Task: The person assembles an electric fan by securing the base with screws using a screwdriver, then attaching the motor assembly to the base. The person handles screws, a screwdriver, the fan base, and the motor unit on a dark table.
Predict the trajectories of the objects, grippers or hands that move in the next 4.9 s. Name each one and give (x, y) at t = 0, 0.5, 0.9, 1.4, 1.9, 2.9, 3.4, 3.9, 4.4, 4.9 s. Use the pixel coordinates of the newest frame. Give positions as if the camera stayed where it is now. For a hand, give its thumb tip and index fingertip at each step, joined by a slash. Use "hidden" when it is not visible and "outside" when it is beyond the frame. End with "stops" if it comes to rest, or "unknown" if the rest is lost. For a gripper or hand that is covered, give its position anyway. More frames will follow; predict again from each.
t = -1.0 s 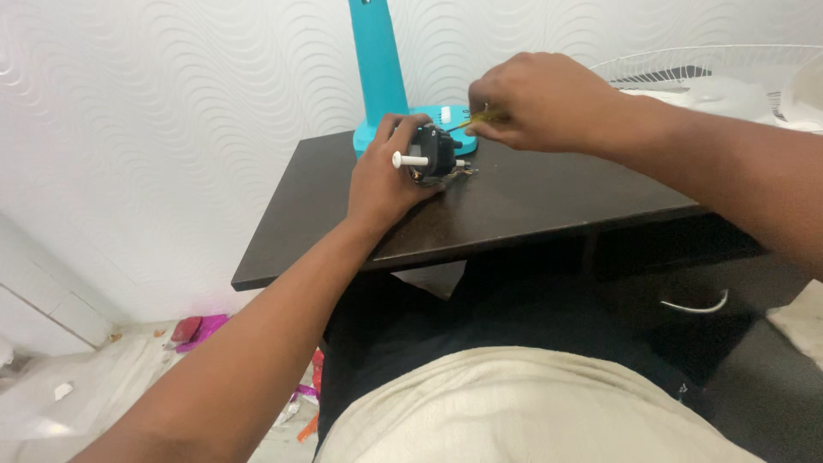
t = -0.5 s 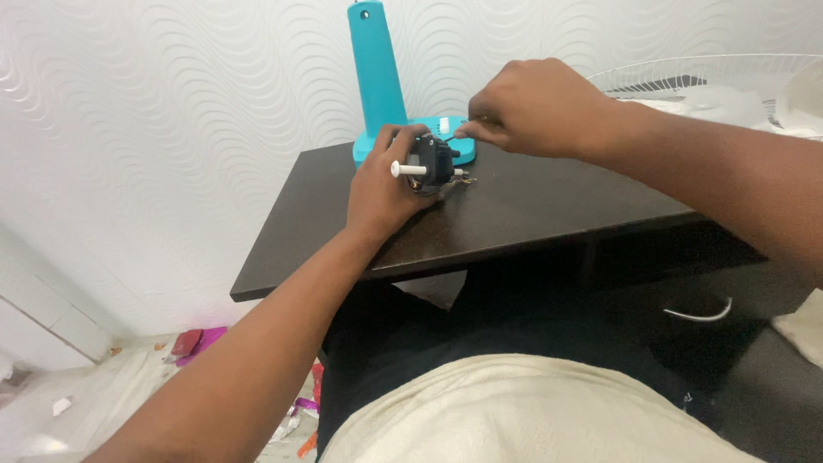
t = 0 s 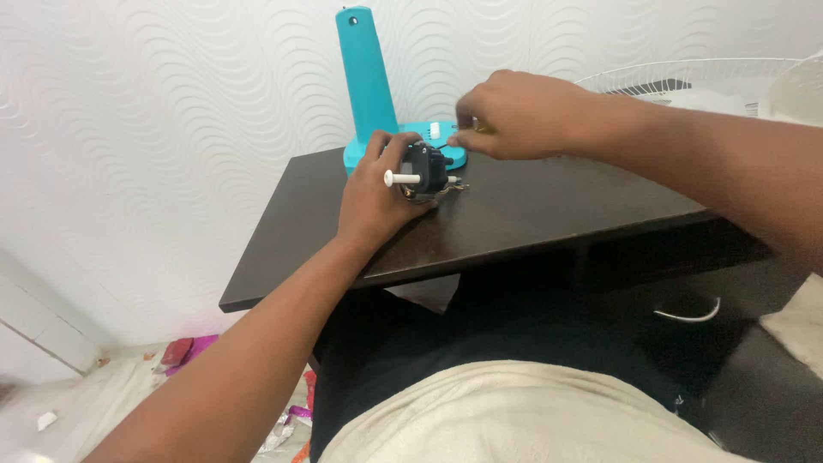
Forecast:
yellow screwdriver: (473, 129) (469, 132) (461, 140) (470, 133) (461, 138) (532, 161) (532, 179) stops
right hand: (469, 146)/(483, 131) (474, 148)/(481, 126) (464, 148)/(471, 139) (479, 144)/(469, 130) (471, 148)/(469, 139) (514, 166)/(522, 158) (560, 128)/(568, 115) (561, 132)/(555, 127) (568, 152)/(567, 142) (562, 153)/(562, 150)

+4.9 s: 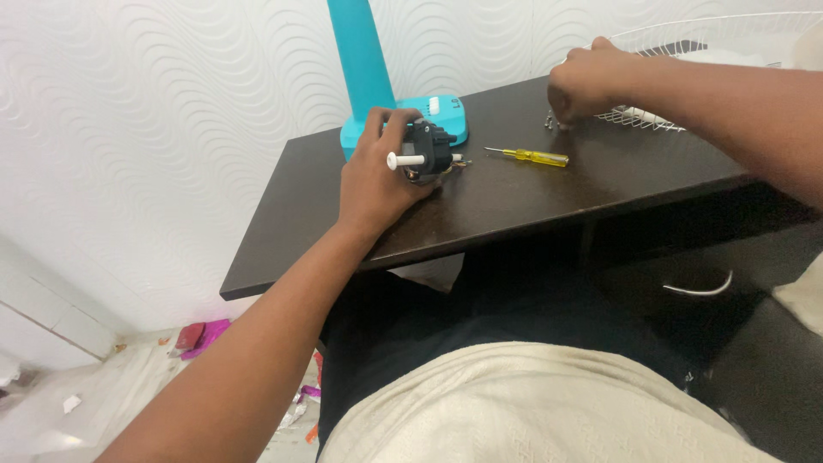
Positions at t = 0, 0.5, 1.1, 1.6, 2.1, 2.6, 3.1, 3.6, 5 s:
black fan motor with white knob: (424, 149) (424, 149) (426, 149) (426, 149) (426, 150) (426, 148) (410, 135) (422, 141) (456, 155)
small metal screw: hidden hidden hidden hidden (555, 126) (468, 112) (412, 101) (418, 111) (453, 122)
left hand: (438, 183)/(417, 118) (438, 183)/(418, 118) (441, 181)/(419, 118) (440, 182)/(418, 117) (441, 183)/(419, 119) (445, 180)/(421, 117) (450, 173)/(401, 101) (456, 187)/(416, 95) (466, 197)/(439, 122)
right hand: (564, 126)/(564, 124) (573, 112)/(569, 104) (576, 132)/(578, 123) (563, 127)/(563, 118) (563, 130)/(562, 124) (478, 109)/(471, 103) (426, 102)/(417, 90) (429, 111)/(425, 103) (465, 123)/(460, 120)

